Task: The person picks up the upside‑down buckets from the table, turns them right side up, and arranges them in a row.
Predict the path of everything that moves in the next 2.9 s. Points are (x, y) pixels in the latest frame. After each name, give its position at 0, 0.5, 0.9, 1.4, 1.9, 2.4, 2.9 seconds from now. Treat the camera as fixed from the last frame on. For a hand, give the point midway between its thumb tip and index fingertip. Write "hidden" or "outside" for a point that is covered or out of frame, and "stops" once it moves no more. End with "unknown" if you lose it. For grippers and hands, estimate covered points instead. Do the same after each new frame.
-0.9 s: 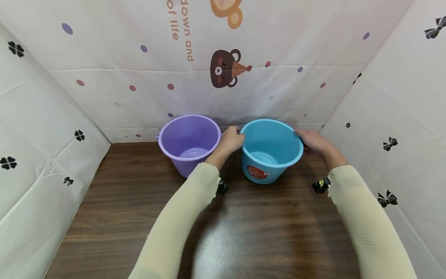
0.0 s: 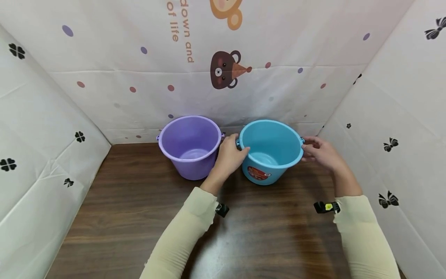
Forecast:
blue plastic bucket: (270, 151) (268, 150) (266, 146) (264, 145) stops
left hand: (245, 140) (245, 139) (243, 134) (242, 131) stops
right hand: (305, 141) (302, 137) (300, 135) stops

